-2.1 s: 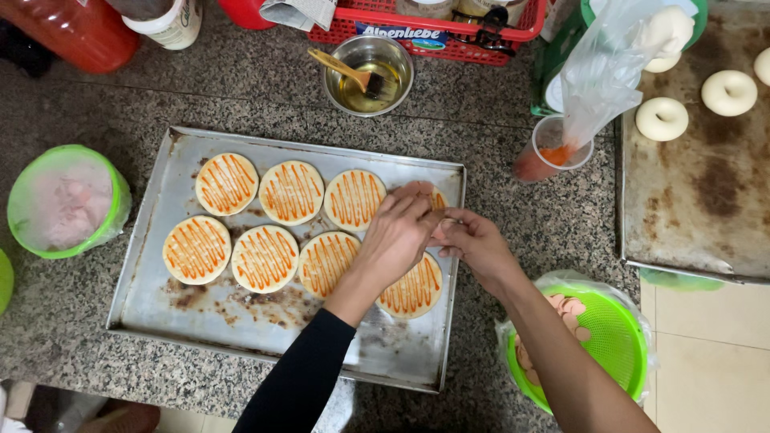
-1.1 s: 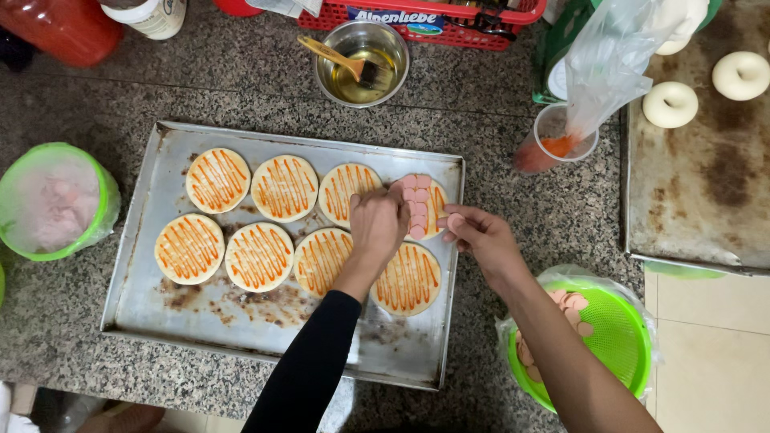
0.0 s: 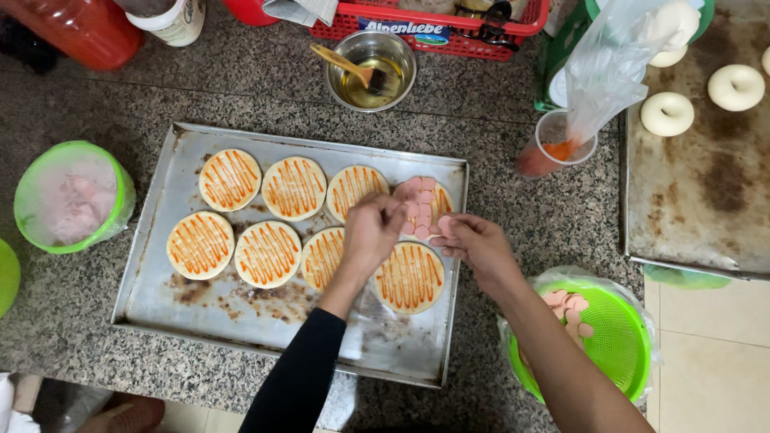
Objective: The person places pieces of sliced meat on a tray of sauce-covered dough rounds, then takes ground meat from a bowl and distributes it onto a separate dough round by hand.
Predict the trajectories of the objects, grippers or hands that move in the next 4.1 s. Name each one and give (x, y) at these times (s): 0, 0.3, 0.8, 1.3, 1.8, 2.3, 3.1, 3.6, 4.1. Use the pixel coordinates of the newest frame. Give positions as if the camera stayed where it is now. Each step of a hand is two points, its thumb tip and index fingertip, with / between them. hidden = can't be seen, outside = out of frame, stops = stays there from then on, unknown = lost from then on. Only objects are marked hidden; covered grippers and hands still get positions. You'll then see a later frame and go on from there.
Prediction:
first stack of pink sausage slices: (446, 226) (453, 230) (446, 229) (438, 233) (442, 227) (450, 224) (451, 235) (462, 226) (481, 215)
left hand: (402, 210)/(399, 213) (410, 222)/(411, 218) (409, 221)/(401, 222) (401, 214)/(402, 209) (403, 200)/(398, 202) (402, 203)/(393, 205) (453, 239)/(460, 227) (459, 236)/(458, 229) (444, 188)/(442, 187)
right hand: (453, 222)/(442, 220) (456, 225)/(448, 222) (450, 229)/(444, 225) (434, 230)/(431, 227) (451, 233)/(446, 223) (451, 221)/(443, 218) (463, 233)/(449, 229) (469, 222)/(459, 220) (483, 214)/(477, 211)

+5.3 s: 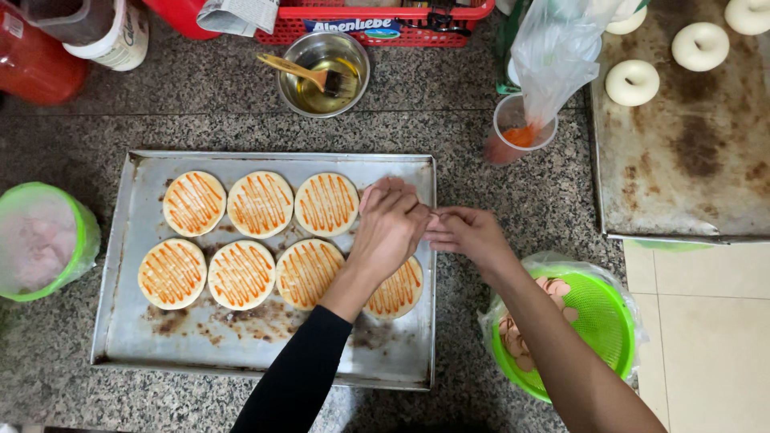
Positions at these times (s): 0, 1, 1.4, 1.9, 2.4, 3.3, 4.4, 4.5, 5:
first stack of pink sausage slices: (434, 221) (459, 206) (453, 207) (443, 214) (441, 221) hidden hidden hidden hidden
green plastic colander with sausage slices: (563, 330) (563, 330) (563, 330) (563, 330) (563, 330) (563, 330) (579, 323) (581, 328) (609, 352)
left hand: (426, 218)/(422, 214) (410, 198)/(415, 206) (411, 198)/(413, 205) (409, 196)/(413, 192) (398, 212)/(393, 215) (418, 210)/(419, 208) (506, 328)/(506, 294) (509, 333)/(510, 298) (531, 343)/(520, 306)
right hand: (446, 215)/(433, 213) (464, 203)/(458, 202) (458, 206)/(452, 204) (450, 214)/(445, 208) (447, 218)/(439, 214) (461, 210)/(449, 210) (516, 323)/(553, 281) (520, 321)/(538, 290) (576, 306)/(567, 297)

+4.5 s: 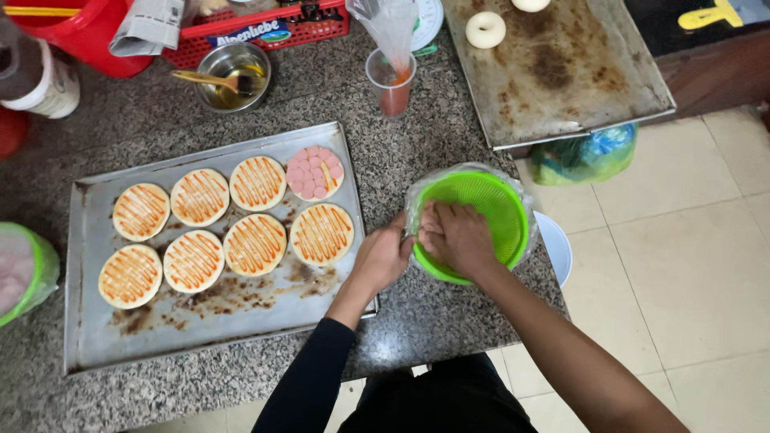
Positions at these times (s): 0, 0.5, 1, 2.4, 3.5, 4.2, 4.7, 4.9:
second stack of pink sausage slices: hidden (474, 220) (604, 271) outside outside (433, 208) (392, 214) (407, 189)
green plastic colander with sausage slices: (472, 225) (499, 215) stops
left hand: (411, 240)/(408, 214) (415, 231)/(402, 205) (594, 276)/(579, 253) outside outside (415, 199)/(414, 192) (375, 213)/(371, 219) (343, 191)/(340, 196)
right hand: (427, 236)/(436, 207) (475, 217)/(469, 213) (622, 264)/(608, 257) outside outside (429, 198)/(427, 204) (388, 209)/(382, 212) (402, 169)/(393, 172)

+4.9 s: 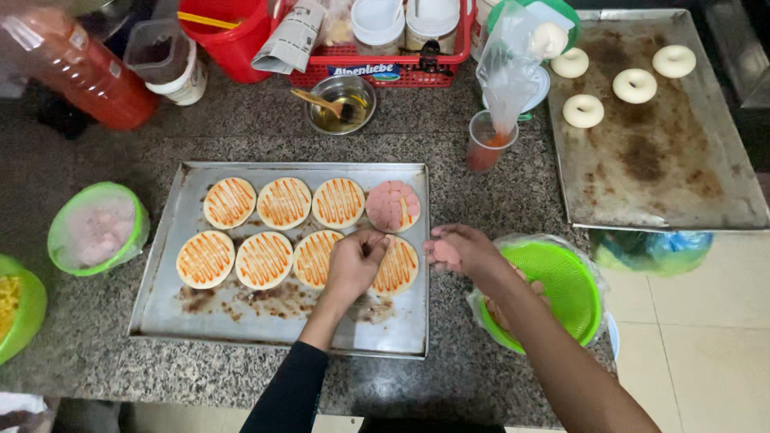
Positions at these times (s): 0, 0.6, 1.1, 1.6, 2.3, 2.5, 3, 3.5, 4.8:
second stack of pink sausage slices: (444, 251) (441, 227) (435, 230) (426, 223) (425, 224) (430, 226) (430, 228) (423, 218) (430, 212)
left hand: (386, 241)/(382, 244) (400, 207)/(400, 208) (401, 207)/(394, 198) (412, 202)/(413, 197) (379, 198)/(379, 202) (379, 206)/(377, 210) (392, 210)/(386, 213) (396, 206)/(390, 212) (397, 189)/(395, 191)
right hand: (444, 233)/(435, 233) (440, 215)/(437, 210) (434, 215)/(430, 219) (443, 199)/(417, 207) (428, 212)/(420, 214) (435, 210)/(426, 213) (427, 217)/(424, 215) (432, 208)/(420, 209) (431, 203)/(426, 206)

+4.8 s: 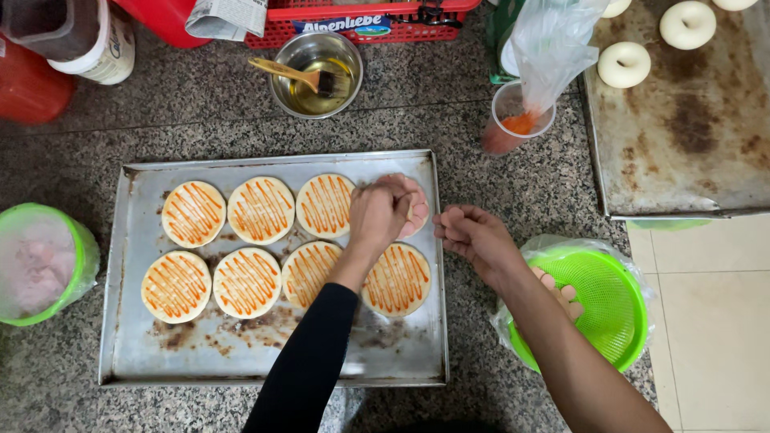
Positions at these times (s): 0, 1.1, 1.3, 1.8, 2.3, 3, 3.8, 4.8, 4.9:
second stack of pink sausage slices: (452, 223) (430, 240) (441, 234) (450, 232) (442, 229) (457, 231) (415, 267) (437, 258) (434, 258)
left hand: (410, 197)/(407, 199) (404, 218)/(402, 222) (383, 202)/(378, 204) (406, 207)/(400, 202) (423, 221)/(421, 213) (406, 216)/(408, 213) (402, 265)/(398, 259) (386, 250)/(377, 248) (388, 250)/(377, 235)
right hand: (453, 213)/(446, 213) (429, 228)/(421, 225) (444, 227)/(439, 215) (449, 222)/(441, 219) (448, 212)/(434, 214) (466, 211)/(453, 215) (413, 254)/(404, 251) (434, 253)/(430, 244) (431, 254)/(426, 245)

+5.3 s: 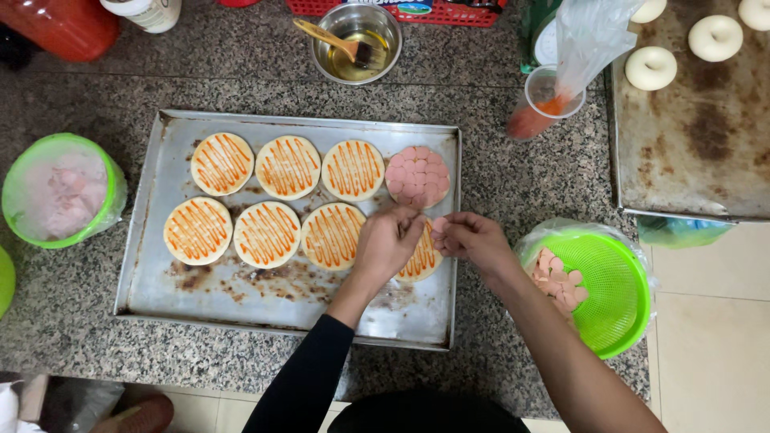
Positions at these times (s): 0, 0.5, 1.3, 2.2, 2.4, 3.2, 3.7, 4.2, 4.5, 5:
second stack of pink sausage slices: (442, 232) (449, 239) (452, 238) (434, 242) (453, 239) (441, 246) (431, 252) (452, 250) (450, 253) (438, 252)
left hand: (421, 222)/(416, 219) (392, 226)/(388, 226) (414, 232)/(404, 235) (415, 238)/(404, 243) (396, 238)/(387, 245) (410, 247)/(400, 247) (422, 249)/(418, 250) (412, 269)/(410, 273) (412, 265)/(403, 269) (415, 259)/(407, 264)
right hand: (447, 225)/(441, 222) (457, 230)/(448, 222) (455, 229)/(446, 228) (440, 241)/(434, 232) (452, 232)/(450, 221) (441, 238)/(437, 240) (439, 241)/(430, 237) (459, 241)/(453, 231) (454, 243)/(449, 241) (440, 251)/(437, 246)

